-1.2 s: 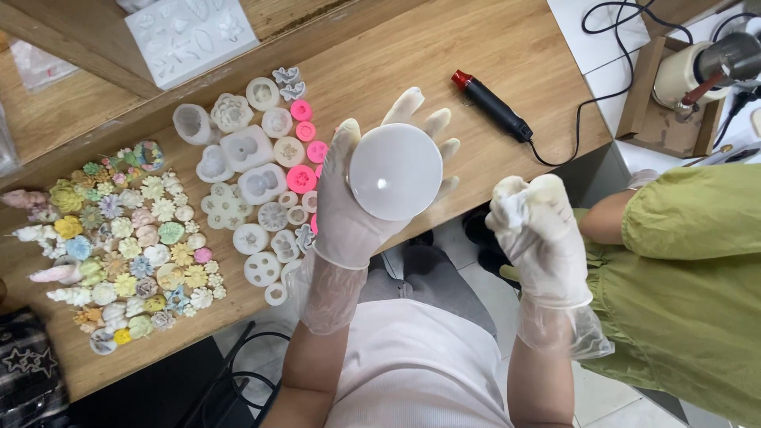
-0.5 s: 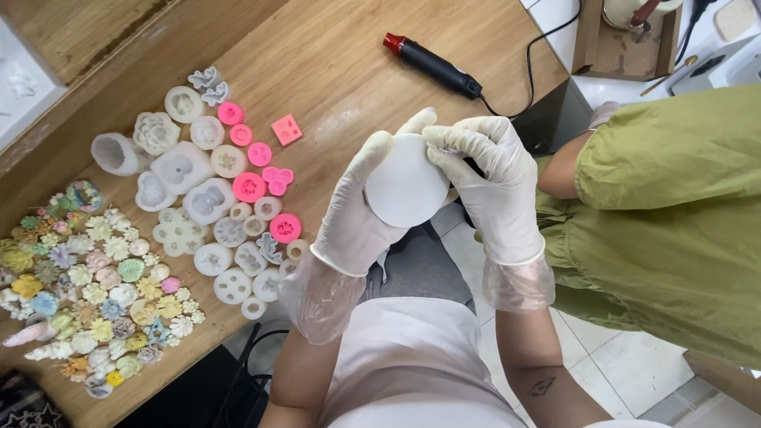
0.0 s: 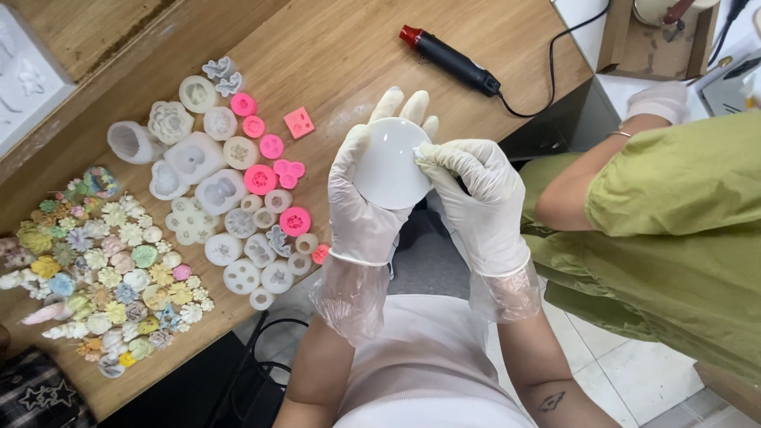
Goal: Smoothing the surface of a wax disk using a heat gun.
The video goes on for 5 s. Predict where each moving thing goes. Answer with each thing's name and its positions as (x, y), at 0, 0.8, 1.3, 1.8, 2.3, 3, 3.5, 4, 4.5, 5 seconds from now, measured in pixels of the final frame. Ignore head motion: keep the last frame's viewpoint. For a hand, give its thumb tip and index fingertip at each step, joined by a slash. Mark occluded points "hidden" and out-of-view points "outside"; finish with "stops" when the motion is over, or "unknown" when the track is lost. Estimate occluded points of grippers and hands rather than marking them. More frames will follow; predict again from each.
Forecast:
round white silicone mold: (391, 163) (376, 136) (373, 143) (366, 150) (363, 152) (351, 163) (286, 220) (334, 210) outside outside
small crumpled white tissue wad: (419, 153) (405, 192) (378, 157) (364, 219) (418, 198) (433, 161) (380, 128) (271, 145) stops
left hand: (361, 132)/(397, 94) (299, 117)/(361, 64) (298, 123)/(359, 64) (285, 134)/(347, 69) (281, 146)/(326, 88) (263, 163)/(307, 102) (226, 223)/(258, 195) (287, 215)/(321, 201) (257, 224)/(309, 198) (238, 231)/(283, 204)
right hand: (420, 163)/(429, 151) (415, 194)/(415, 181) (388, 162)/(397, 151) (384, 220)/(380, 206) (433, 192)/(427, 181) (439, 159)/(440, 152) (397, 121)/(389, 132) (346, 240)/(323, 199) outside outside

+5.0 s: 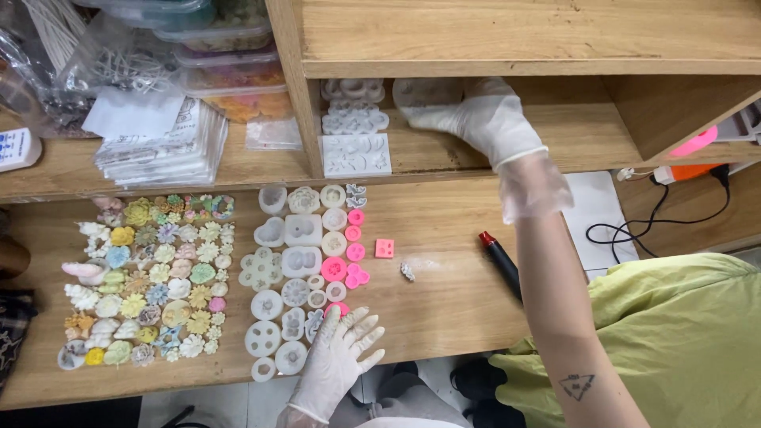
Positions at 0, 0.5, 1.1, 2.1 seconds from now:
left hand: (332, 312)/(364, 312) (341, 294)/(371, 299) (353, 302)/(381, 309) (352, 339)/(373, 347)
right hand: (418, 109)/(447, 79) (424, 76)/(450, 48) (512, 105)/(551, 77) (414, 278)/(410, 274)

